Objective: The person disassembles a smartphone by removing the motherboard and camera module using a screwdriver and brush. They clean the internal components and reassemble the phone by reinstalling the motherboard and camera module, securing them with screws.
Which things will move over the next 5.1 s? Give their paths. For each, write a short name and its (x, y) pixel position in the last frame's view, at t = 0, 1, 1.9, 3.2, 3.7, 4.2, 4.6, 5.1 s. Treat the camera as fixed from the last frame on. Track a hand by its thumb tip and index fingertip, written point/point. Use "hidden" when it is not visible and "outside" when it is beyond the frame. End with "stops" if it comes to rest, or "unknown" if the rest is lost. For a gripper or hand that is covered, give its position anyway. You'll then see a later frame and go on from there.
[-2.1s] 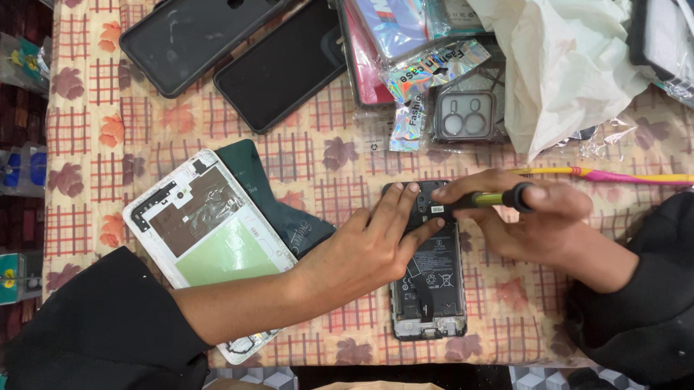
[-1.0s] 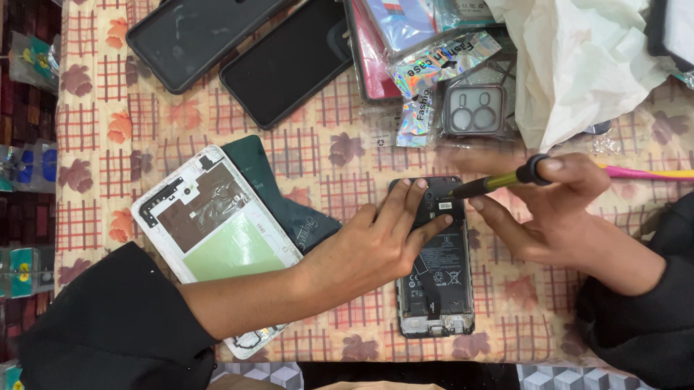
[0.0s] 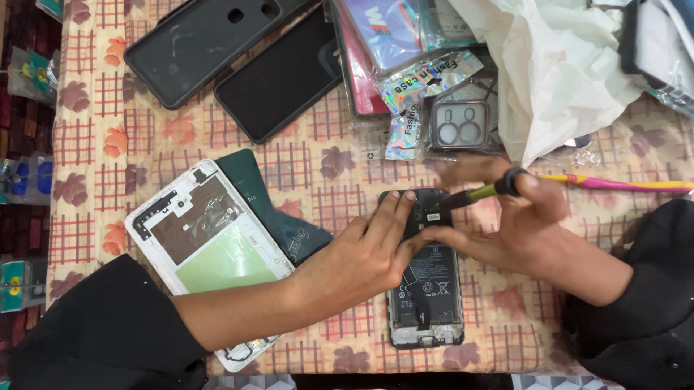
green and black screwdriver: (480, 193) (477, 211) (475, 230) (485, 197) (485, 195) (517, 192) (498, 203) (475, 196)
left hand: (396, 250)/(415, 218) (436, 374)/(473, 353) (407, 233)/(407, 183) (388, 230)/(392, 186) (378, 222)/(391, 185) (391, 229)/(390, 185) (386, 225)/(389, 184) (379, 220)/(388, 184)
right hand: (455, 210)/(481, 195) (458, 228)/(458, 198) (473, 229)/(448, 208) (462, 224)/(454, 203) (451, 211)/(498, 186) (474, 203)/(509, 169) (468, 221)/(476, 189) (457, 218)/(501, 184)

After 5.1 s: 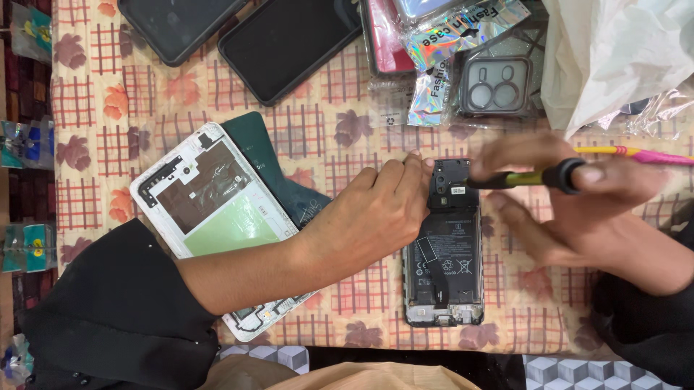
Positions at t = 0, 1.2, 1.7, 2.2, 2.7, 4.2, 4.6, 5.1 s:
green and black screwdriver: (523, 179) (515, 190) (526, 167) (523, 187) (511, 190) (543, 191) (527, 196) (535, 186)
left hand: (403, 199)/(414, 158) (398, 198)/(415, 156) (398, 196)/(416, 156) (413, 209)/(420, 155) (423, 221)/(420, 160) (423, 217)/(418, 161) (424, 215)/(416, 163) (432, 224)/(408, 172)
right hand: (495, 201)/(563, 168) (488, 209)/(560, 170) (506, 173)/(575, 153) (497, 194)/(562, 167) (478, 216)/(551, 184) (506, 188)/(586, 193) (495, 200)/(569, 194) (481, 202)/(583, 177)

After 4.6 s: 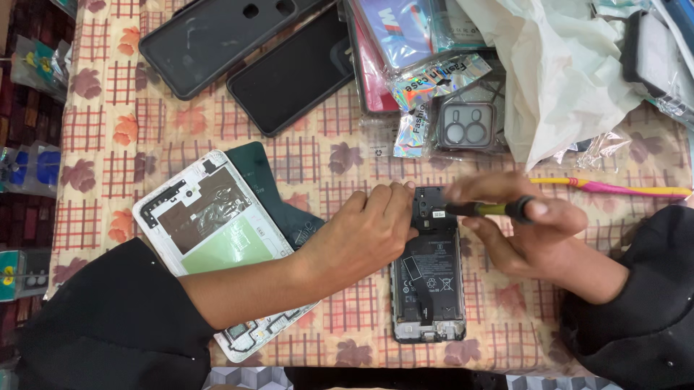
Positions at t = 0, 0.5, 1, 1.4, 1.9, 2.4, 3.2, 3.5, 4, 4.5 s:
green and black screwdriver: (488, 209) (493, 199) (491, 208) (483, 217) (493, 216) (527, 228) (456, 303) (461, 303) (470, 281) (470, 284)
black motherboard cover plate: (430, 207) (430, 207) (430, 207) (430, 207) (430, 207) (430, 207) (431, 207) (437, 190) (335, 144) (324, 168)
left hand: (405, 233)/(397, 186) (412, 240)/(390, 194) (414, 235)/(384, 209) (411, 235)/(383, 204) (394, 215)/(382, 212) (405, 207)/(385, 209) (418, 237)/(389, 196) (397, 204)/(423, 170) (312, 150)/(333, 138) (326, 172)/(332, 148)
right hand: (464, 216)/(518, 203) (453, 217)/(525, 188) (464, 215)/(533, 200) (460, 217)/(514, 209) (464, 223)/(487, 205) (545, 250)/(519, 208) (459, 267)/(473, 353) (461, 266)/(486, 363) (495, 325)/(463, 261) (486, 324)/(469, 274)

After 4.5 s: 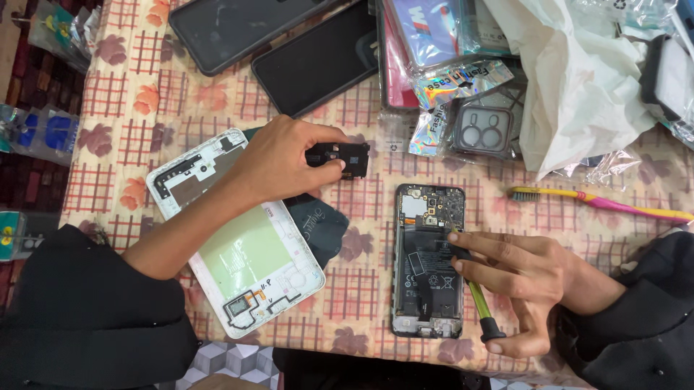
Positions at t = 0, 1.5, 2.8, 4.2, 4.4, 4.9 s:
green and black screwdriver: (474, 288) (556, 191) (457, 219) (452, 212) (471, 212) (514, 174)
black motherboard cover plate: (339, 160) (359, 211) (355, 207) (357, 206) (358, 205) (341, 163)
left hand: (340, 164)/(348, 142) (377, 213)/(363, 220) (370, 229)/(362, 238) (370, 230)/(363, 236) (368, 229)/(366, 239) (340, 171)/(354, 155)
right hand: (485, 330)/(475, 277) (517, 208)/(626, 174) (489, 236)/(431, 232) (420, 231)/(485, 192) (441, 230)/(509, 201) (467, 185)/(569, 158)

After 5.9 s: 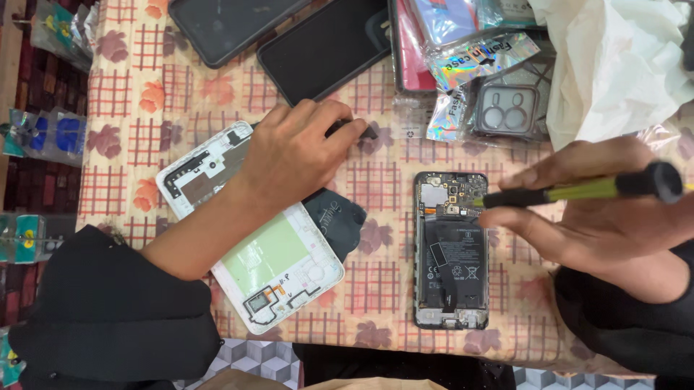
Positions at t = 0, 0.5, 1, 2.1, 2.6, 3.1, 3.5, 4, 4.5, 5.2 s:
green and black screwdriver: (575, 191) (568, 240) (555, 240) (518, 241) (529, 204) (491, 213) (484, 197) (618, 193) outside (610, 148)
black motherboard cover plate: (358, 130) (347, 141) stops
phone motherboard: (451, 195) (451, 195) (451, 195) (451, 195) (451, 195) (451, 195) (447, 190) (567, 223) (584, 182) (584, 182)
yellow and pink toothbrush: (687, 186) (687, 186) (687, 186) (687, 186) (687, 186) (687, 186) (687, 186) (687, 186) (687, 186) outside
left hand: (345, 145)/(359, 124) (386, 203)/(383, 154) (396, 274)/(426, 211) (398, 268)/(439, 236) (398, 276)/(440, 242) (423, 334)/(440, 268) (426, 335)/(439, 268) (423, 337)/(438, 270) (423, 331)/(439, 269) (418, 336)/(437, 270)
right hand: (492, 206)/(674, 155) (531, 268)/(518, 226) (503, 253)/(506, 224) (506, 236)/(474, 225) (508, 242)/(498, 188) (471, 225)/(471, 200) (462, 216)/(474, 183) (566, 204)/(596, 176) (647, 233)/(667, 186) (629, 188)/(645, 164)

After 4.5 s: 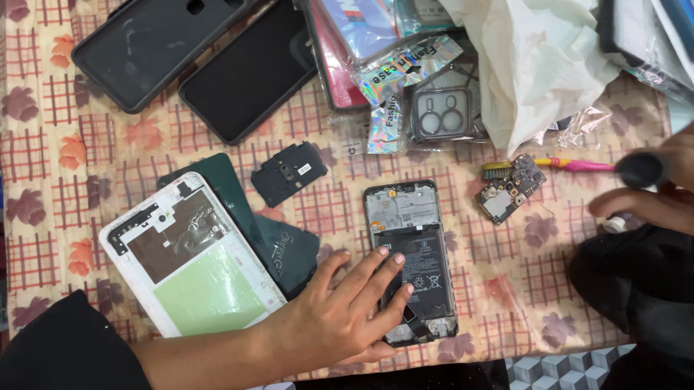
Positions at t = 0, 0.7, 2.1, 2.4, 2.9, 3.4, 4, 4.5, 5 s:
green and black screwdriver: (640, 170) (542, 134) (585, 241) stops
yellow and pink toothbrush: (575, 165) (571, 156) (461, 215) (450, 216) (464, 202) (481, 178) (504, 202) (511, 179) (514, 179)
right hand: (591, 210)/(602, 163) (568, 170)/(579, 145) (479, 209)/(464, 201) (475, 223)/(457, 211) (491, 213)/(468, 201) (503, 194)/(487, 189) (530, 195)/(505, 190) (530, 195)/(507, 179) (535, 196)/(512, 180)

